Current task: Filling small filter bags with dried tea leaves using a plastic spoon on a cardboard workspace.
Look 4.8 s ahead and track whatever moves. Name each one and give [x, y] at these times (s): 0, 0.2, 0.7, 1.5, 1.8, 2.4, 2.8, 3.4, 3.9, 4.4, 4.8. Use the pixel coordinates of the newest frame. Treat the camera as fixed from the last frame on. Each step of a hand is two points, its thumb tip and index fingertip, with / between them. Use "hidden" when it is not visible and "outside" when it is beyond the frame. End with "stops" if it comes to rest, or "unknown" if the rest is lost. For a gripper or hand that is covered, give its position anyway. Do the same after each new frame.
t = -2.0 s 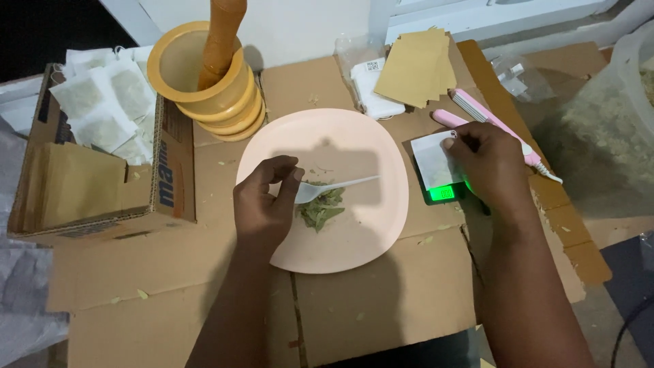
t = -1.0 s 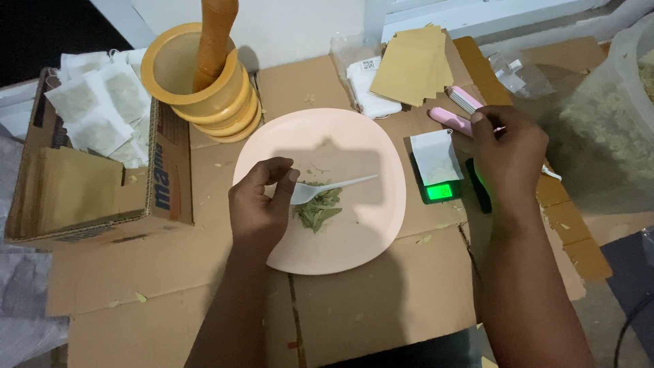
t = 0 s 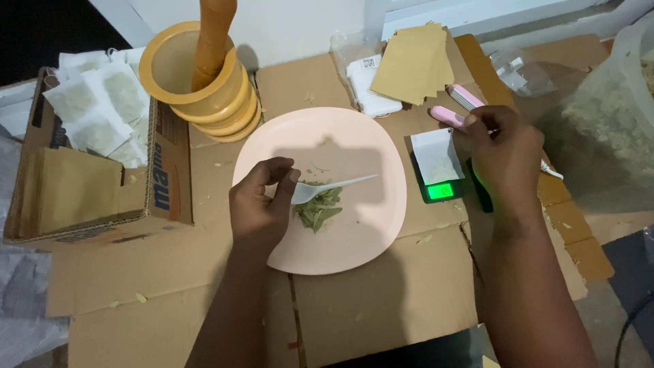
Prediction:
white filter tea bag: [436, 156] [436, 156] [436, 142] [356, 150] [354, 155] [448, 125] [437, 147] stops
right hand: [472, 122]/[470, 117] [455, 124]/[460, 115] [458, 120]/[460, 106] [364, 146]/[366, 129] [372, 154]/[363, 136] [471, 113]/[465, 99] [449, 131]/[440, 119] [444, 143]/[434, 117] [465, 123]/[464, 135] [485, 113]/[481, 104] [481, 114]/[475, 106]

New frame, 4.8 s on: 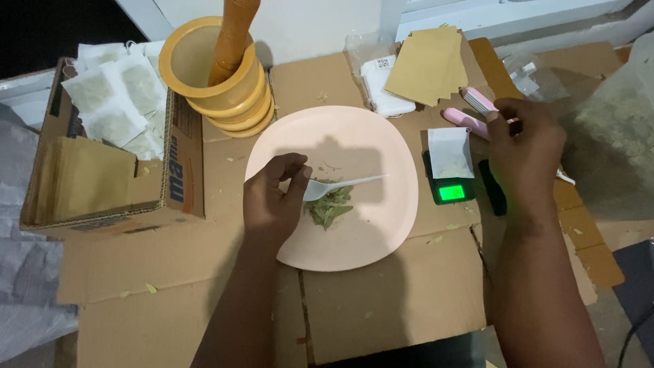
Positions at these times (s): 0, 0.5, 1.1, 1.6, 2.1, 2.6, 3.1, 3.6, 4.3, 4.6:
white filter tea bag: [451, 152] [451, 152] [451, 152] [449, 153] [447, 154] [407, 132] [303, 160] [294, 156] [309, 155] [310, 164]
white plastic spoon: [339, 184] [339, 184] [339, 184] [339, 184] [339, 184] [339, 184] [339, 184] [331, 185] [347, 141] [340, 153]
left hand: [305, 172]/[304, 161] [305, 171]/[304, 160] [304, 172]/[303, 160] [305, 171]/[304, 161] [304, 171]/[304, 160] [326, 176]/[318, 152] [290, 161]/[285, 153] [273, 157]/[275, 159] [284, 163]/[286, 164] [285, 159]/[292, 148]
right hand: [497, 116]/[490, 108] [473, 124]/[473, 119] [475, 125]/[477, 115] [471, 129]/[469, 118] [465, 135]/[459, 125] [429, 129]/[436, 103] [339, 155]/[337, 124] [355, 180]/[348, 181] [376, 139]/[369, 133] [371, 147]/[363, 144]

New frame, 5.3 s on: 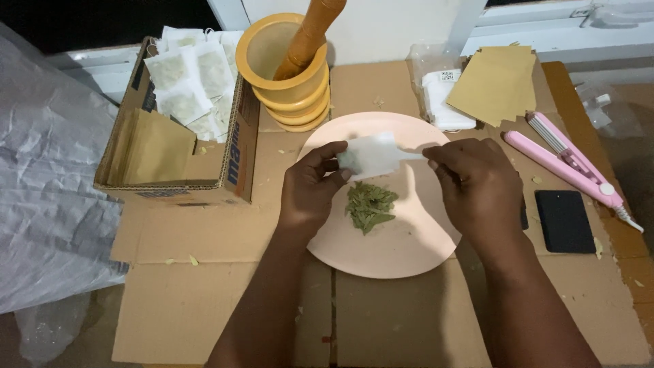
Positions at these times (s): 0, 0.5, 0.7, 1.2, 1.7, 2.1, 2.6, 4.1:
white filter tea bag: [369, 156] [369, 162] [370, 161] [366, 158] [359, 155] [354, 150] [320, 128] [520, 174]
white plastic spoon: [401, 155] [396, 164] [397, 164] [394, 162] [394, 159] [395, 154] [402, 158] [400, 182]
left hand: [346, 173]/[342, 146] [346, 172]/[342, 146] [351, 176]/[344, 147] [347, 171]/[338, 144] [343, 167]/[333, 140] [338, 165]/[326, 137] [313, 152]/[294, 127] [363, 178]/[366, 166]
right hand: [438, 159]/[429, 155] [427, 162]/[417, 158] [427, 163]/[418, 158] [427, 164]/[419, 157] [429, 164]/[422, 157] [434, 160]/[426, 151] [435, 161]/[430, 153] [543, 158]/[521, 142]

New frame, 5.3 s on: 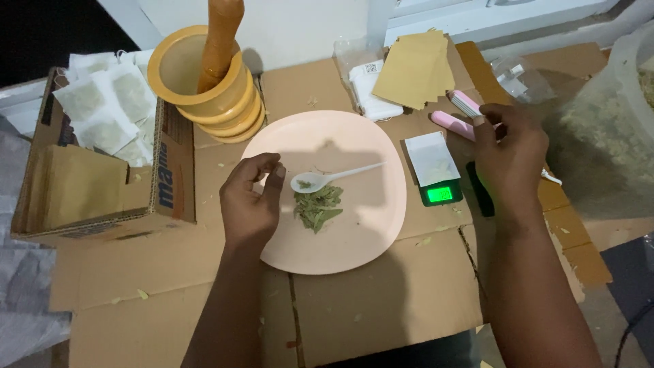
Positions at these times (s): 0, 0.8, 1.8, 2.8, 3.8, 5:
white filter tea bag: [431, 158] [431, 158] [427, 159] [358, 185] [456, 135] [438, 160]
right hand: [484, 121]/[478, 113] [483, 121]/[481, 110] [439, 135]/[440, 122] [374, 172]/[365, 161] [485, 121]/[483, 112] [455, 132]/[442, 131]

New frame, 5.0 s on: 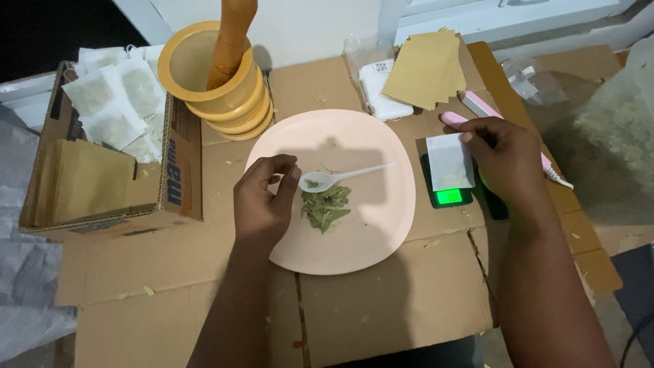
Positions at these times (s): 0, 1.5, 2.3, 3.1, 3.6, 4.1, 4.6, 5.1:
white filter tea bag: [450, 162] [445, 166] [445, 166] [441, 167] [440, 167] [445, 160] [392, 154] [297, 171]
left hand: [292, 171]/[296, 164] [294, 170]/[296, 165] [294, 170]/[297, 163] [294, 172]/[297, 164] [293, 172]/[294, 159] [295, 172]/[295, 160] [327, 191]/[320, 166] [295, 170]/[288, 164]
right hand: [468, 134]/[455, 132] [478, 132]/[467, 131] [470, 136]/[456, 133] [455, 141]/[452, 143] [449, 145]/[450, 133] [453, 134]/[451, 120] [416, 136]/[420, 117] [331, 164]/[328, 154]

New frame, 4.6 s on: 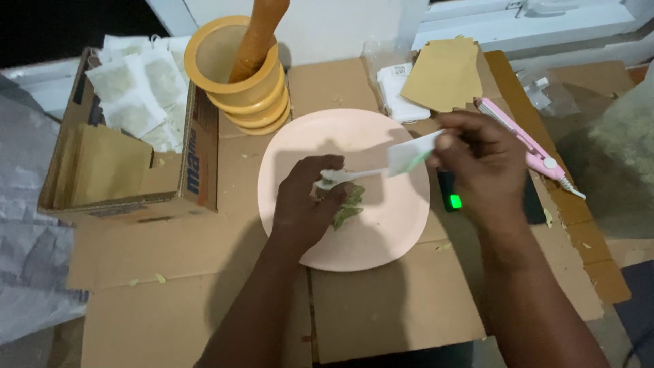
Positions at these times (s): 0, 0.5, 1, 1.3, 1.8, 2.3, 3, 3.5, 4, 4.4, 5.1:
white filter tea bag: [413, 153] [317, 166] [299, 160] [298, 157] [295, 157] [320, 172] [329, 161] [332, 160] [330, 159] [328, 160] [324, 161]
white plastic spoon: [355, 175] [355, 175] [353, 175] [355, 177] [357, 162] [359, 153] [362, 153] [360, 160] [359, 160] stops
left hand: [345, 187]/[340, 162] [314, 165]/[307, 159] [290, 158]/[291, 152] [285, 159]/[292, 154] [278, 163]/[286, 166] [306, 170]/[313, 165] [312, 178]/[303, 145] [311, 174]/[307, 153] [306, 170]/[302, 150] [302, 168]/[300, 148] [299, 167]/[296, 146]
right hand: [438, 137]/[442, 119] [352, 161]/[349, 151] [371, 178]/[367, 168] [379, 175]/[371, 170] [382, 161]/[378, 157] [390, 147]/[381, 152] [392, 152]/[383, 150] [381, 155]/[373, 151] stops

